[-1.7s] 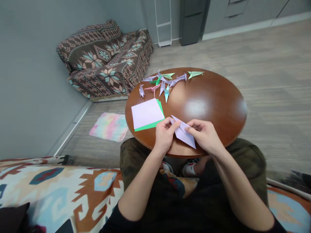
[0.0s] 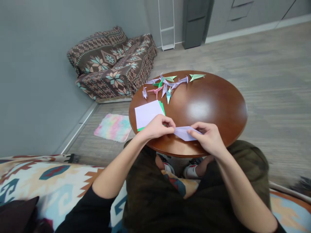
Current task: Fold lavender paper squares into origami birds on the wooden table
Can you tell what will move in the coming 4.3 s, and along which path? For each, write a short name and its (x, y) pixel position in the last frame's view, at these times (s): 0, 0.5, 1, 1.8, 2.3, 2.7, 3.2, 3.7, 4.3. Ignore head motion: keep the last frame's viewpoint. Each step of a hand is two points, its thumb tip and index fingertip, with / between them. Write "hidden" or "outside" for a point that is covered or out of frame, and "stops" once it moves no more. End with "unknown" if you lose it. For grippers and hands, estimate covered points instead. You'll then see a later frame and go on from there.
folded lavender paper: (185, 133) (186, 128) (185, 129) (187, 128) (185, 128) (181, 124) (183, 119) (188, 122) (194, 119)
left hand: (173, 131)/(175, 133) (177, 125)/(175, 128) (180, 122)/(177, 125) (191, 126)/(186, 128) (186, 123)/(184, 125) (182, 121)/(178, 125) (181, 120)/(183, 119) (185, 122)/(187, 120) (188, 125)/(179, 114)
right hand: (187, 132)/(188, 134) (188, 127)/(188, 129) (187, 129)/(189, 133) (189, 127)/(189, 130) (190, 129)/(189, 133) (188, 126)/(189, 121) (189, 128)/(184, 124) (189, 130)/(187, 129) (193, 123)/(195, 125)

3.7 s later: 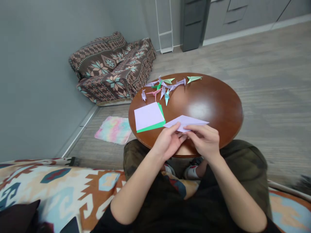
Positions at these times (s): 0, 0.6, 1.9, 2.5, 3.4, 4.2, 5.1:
folded lavender paper: (185, 123) (190, 120) (189, 120) (189, 121) (181, 137) (182, 139) (182, 142)
left hand: (182, 123)/(184, 121) (185, 126)/(177, 115) (183, 123)/(177, 125) (183, 122)/(173, 121) (187, 130)/(184, 128) (191, 130)/(188, 132) (191, 128)/(188, 133)
right hand: (187, 130)/(184, 130) (190, 124)/(192, 126) (187, 126)/(192, 128) (187, 124)/(198, 119) (185, 127)/(186, 127) (186, 127)/(187, 131) (188, 126)/(187, 130)

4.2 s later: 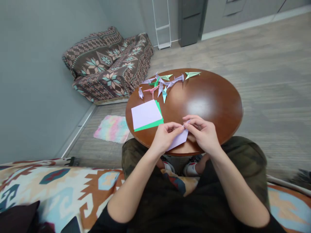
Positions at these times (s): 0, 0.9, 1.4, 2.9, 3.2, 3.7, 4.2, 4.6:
folded lavender paper: (179, 138) (180, 141) (180, 142) (181, 146) (180, 145) (181, 147) (180, 147) (179, 149)

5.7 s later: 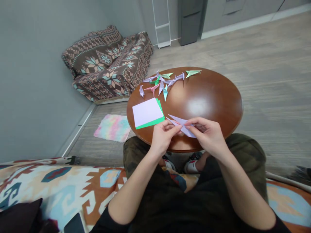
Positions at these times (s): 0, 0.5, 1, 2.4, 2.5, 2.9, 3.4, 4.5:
folded lavender paper: (185, 126) (183, 116) (184, 115) (183, 115) (182, 115) (183, 116) (187, 117) (166, 123)
left hand: (184, 126)/(179, 126) (179, 118)/(170, 119) (181, 117)/(175, 118) (178, 115)/(174, 120) (178, 115)/(174, 120) (183, 119)/(182, 124) (169, 117)/(167, 115) (166, 133)/(162, 124)
right hand: (186, 127)/(185, 127) (184, 122)/(187, 120) (181, 119)/(183, 120) (181, 120)/(181, 122) (182, 120)/(182, 122) (182, 120)/(183, 123) (186, 120)/(188, 127) (193, 120)/(195, 120)

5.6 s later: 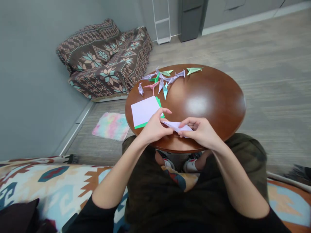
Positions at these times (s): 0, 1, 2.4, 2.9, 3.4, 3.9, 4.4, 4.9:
folded lavender paper: (178, 127) (181, 127) (178, 107) (175, 100) (173, 88) (174, 87) (169, 90) (166, 91)
left hand: (173, 132)/(171, 116) (175, 119)/(170, 116) (169, 107)/(170, 110) (178, 96)/(178, 103) (166, 78)/(166, 78) (173, 89)/(171, 88) (170, 90)/(167, 94) (169, 91)/(164, 96)
right hand: (179, 135)/(179, 129) (179, 129)/(184, 123) (187, 97)/(186, 100) (189, 89)/(190, 90) (181, 89)/(183, 90) (175, 94)/(178, 90) (170, 93)/(174, 96) (169, 92)/(175, 96)

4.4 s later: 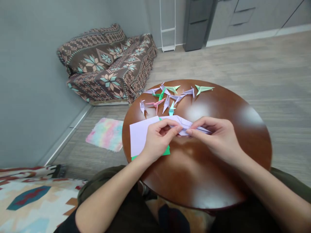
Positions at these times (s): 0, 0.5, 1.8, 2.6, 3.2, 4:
folded lavender paper: (184, 126) (179, 127) (169, 122) (168, 124) (167, 125) (171, 125)
left hand: (186, 129)/(181, 130) (184, 129)/(177, 132) (180, 128)/(172, 123) (178, 129)/(174, 131) (180, 129)/(173, 133) (175, 126)/(168, 130)
right hand: (186, 131)/(190, 134) (185, 129)/(191, 135) (181, 136)/(183, 133) (182, 134)/(185, 135) (180, 135)/(184, 138) (181, 133)/(186, 136)

